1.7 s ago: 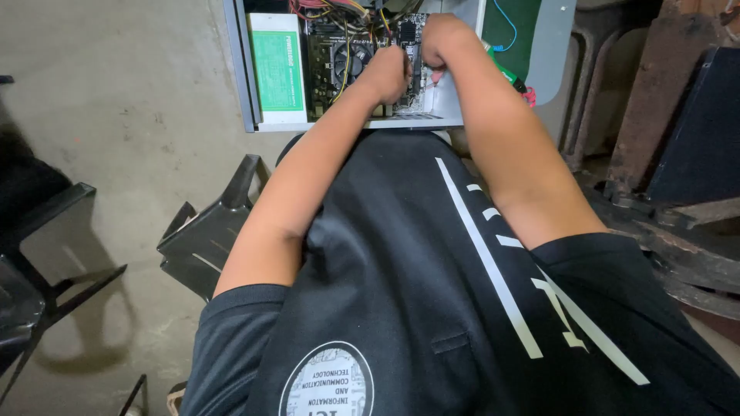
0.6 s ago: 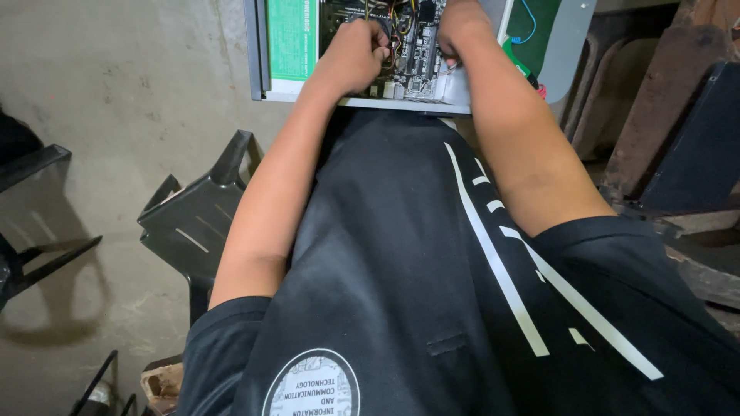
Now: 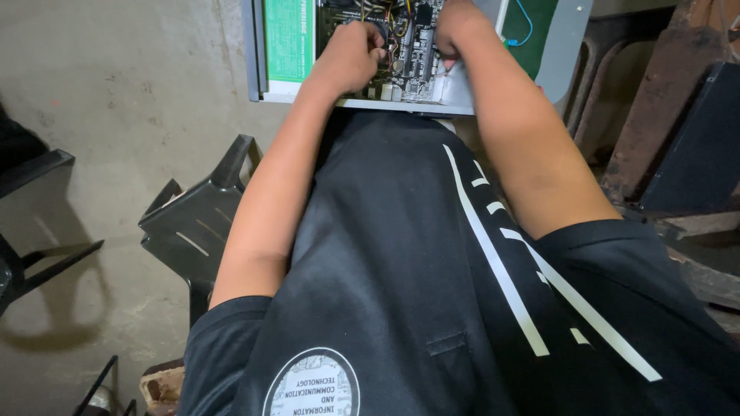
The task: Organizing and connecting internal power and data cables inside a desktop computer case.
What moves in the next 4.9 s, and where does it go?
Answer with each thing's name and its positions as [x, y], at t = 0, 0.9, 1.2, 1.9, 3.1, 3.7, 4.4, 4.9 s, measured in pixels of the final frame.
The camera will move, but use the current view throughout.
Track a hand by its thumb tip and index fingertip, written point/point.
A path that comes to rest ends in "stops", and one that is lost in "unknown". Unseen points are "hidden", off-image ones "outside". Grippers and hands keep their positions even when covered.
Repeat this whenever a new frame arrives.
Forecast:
thin wire bundle with small black connectors: [439, 73] [425, 58] [426, 57] [422, 55] stops
left hand: [377, 49]/[378, 56] [412, 55]/[413, 59] [413, 52]/[420, 63] [409, 42]/[417, 52] [417, 55]/[424, 63] [414, 48]/[420, 61] [417, 44]/[420, 52] [418, 46]/[426, 55]
right hand: [459, 49]/[457, 58] [442, 50]/[434, 54] [445, 60]/[432, 62] [426, 58]/[432, 62] [441, 58]/[436, 62] [442, 50]/[431, 48] [439, 54]/[430, 50] [437, 57]/[431, 56]

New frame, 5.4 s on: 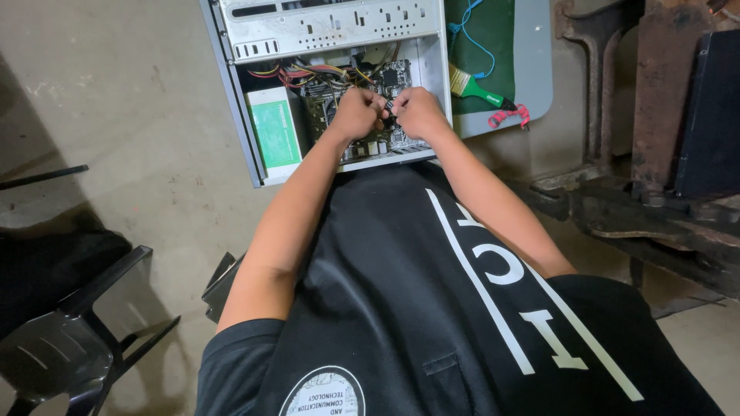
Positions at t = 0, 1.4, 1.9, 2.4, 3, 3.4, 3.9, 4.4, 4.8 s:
thin wire bundle with small black connectors: [390, 109] [388, 101] [420, 109] [424, 108] [426, 108] [426, 111] [400, 106] [390, 110] [390, 114]
left hand: [382, 101]/[387, 108] [378, 105]/[376, 106] [345, 121]/[334, 129] [336, 124]/[334, 118] [337, 123]/[334, 113] [335, 125]/[334, 110] [347, 124]/[347, 123] [383, 114]/[387, 116] [374, 113]/[383, 120]
right hand: [399, 109]/[394, 110] [396, 102]/[395, 107] [424, 101]/[424, 87] [425, 101]/[427, 74] [433, 94]/[430, 74] [432, 94]/[432, 78] [406, 107]/[404, 107] [394, 111]/[394, 113] [396, 116]/[397, 119]

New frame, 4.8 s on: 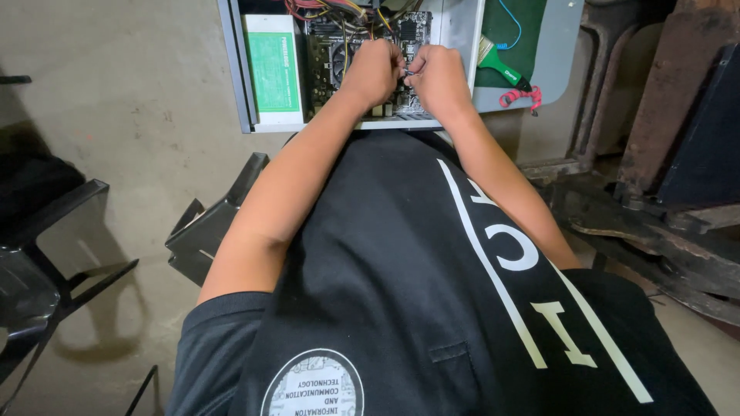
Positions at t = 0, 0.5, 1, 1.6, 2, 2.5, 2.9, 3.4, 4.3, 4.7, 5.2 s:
thin wire bundle with small black connectors: [407, 72] [408, 69] [410, 64] [435, 75] [438, 71] [436, 69] [436, 70] [436, 73] [435, 64] [430, 69] [425, 78]
left hand: [388, 67]/[398, 78] [387, 68]/[396, 78] [392, 67]/[398, 74] [374, 73]/[363, 74] [338, 65]/[341, 69] [338, 67]/[348, 53] [335, 69]/[347, 49] [339, 70]/[352, 48] [341, 64]/[352, 46] [345, 69]/[356, 51] [350, 71]/[359, 54]
right hand: [414, 75]/[414, 79] [413, 71]/[412, 74] [418, 67]/[410, 69] [448, 59]/[449, 53] [447, 57]/[449, 41] [453, 43]/[450, 46] [450, 45]/[447, 57] [452, 43]/[452, 47] [446, 45]/[444, 44] [435, 54]/[437, 44] [433, 61]/[429, 53]

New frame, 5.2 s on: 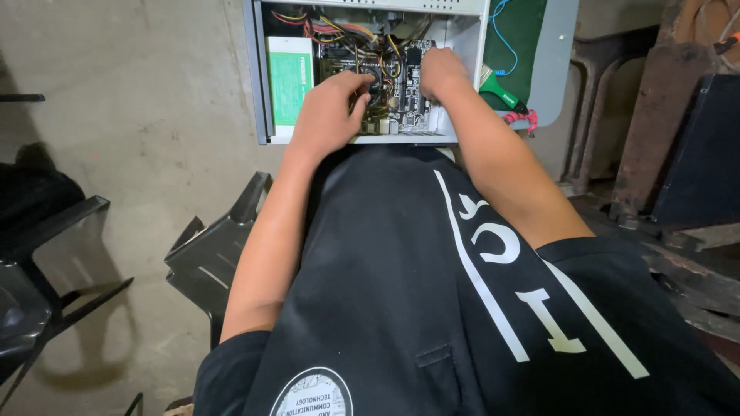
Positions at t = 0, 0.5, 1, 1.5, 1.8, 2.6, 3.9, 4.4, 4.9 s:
left hand: [366, 95]/[374, 80] [364, 95]/[373, 78] [356, 90]/[366, 74] [352, 88]/[351, 95] [352, 87]/[350, 96] [351, 90]/[348, 97] [346, 91]/[346, 100] [349, 92]/[350, 96] [352, 95]/[350, 99]
right hand: [438, 89]/[434, 82] [445, 74]/[440, 71] [453, 78]/[452, 79] [452, 91]/[447, 97] [454, 80]/[449, 88] [450, 80]/[449, 86] unknown

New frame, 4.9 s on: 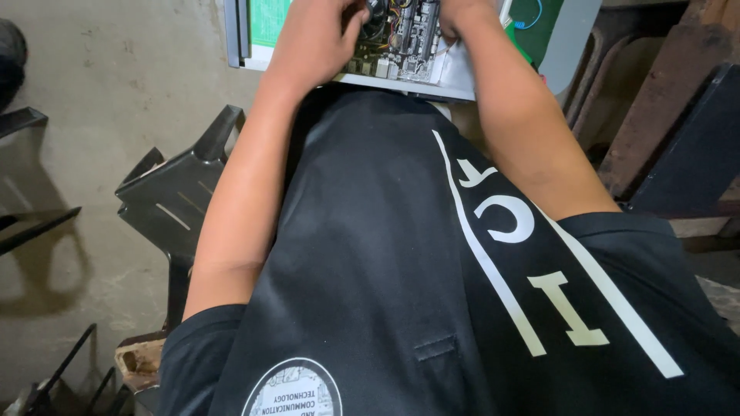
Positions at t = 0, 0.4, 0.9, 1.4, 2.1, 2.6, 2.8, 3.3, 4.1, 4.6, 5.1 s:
thin wire bundle with small black connectors: hidden [453, 47] [471, 18] [482, 18] [481, 17] [487, 17] [484, 18] [482, 18] [486, 22] [490, 20] [485, 25]
left hand: [360, 12]/[358, 18] [372, 15]/outside [430, 36]/[421, 48] [461, 31]/[450, 24] [455, 14]/[456, 20] [460, 16]/[460, 23] [469, 17]/[459, 22] [450, 20]/[454, 31] [462, 19]/[461, 17] [471, 18]/[466, 16] [460, 17]/[460, 16]

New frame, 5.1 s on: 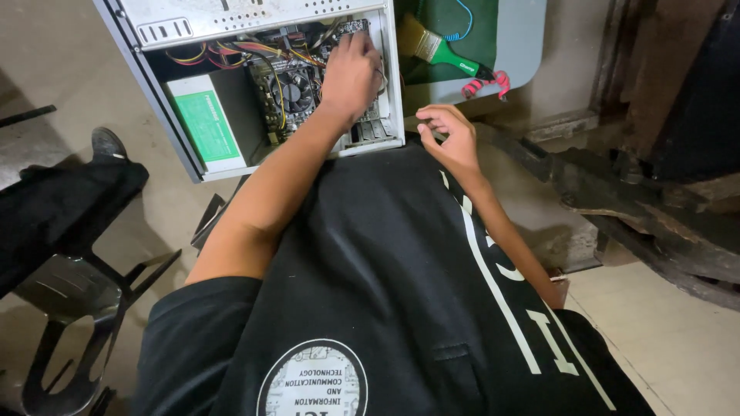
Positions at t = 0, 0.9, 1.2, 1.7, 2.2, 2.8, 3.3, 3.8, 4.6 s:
left hand: [370, 70]/[370, 69] [374, 74]/[378, 52] [356, 72]/[374, 48] [368, 73]/[380, 50] [374, 74]/[380, 53] [367, 80]/[382, 55] [373, 70]/[378, 63] [374, 72]/[368, 63] [376, 64]/[375, 62]

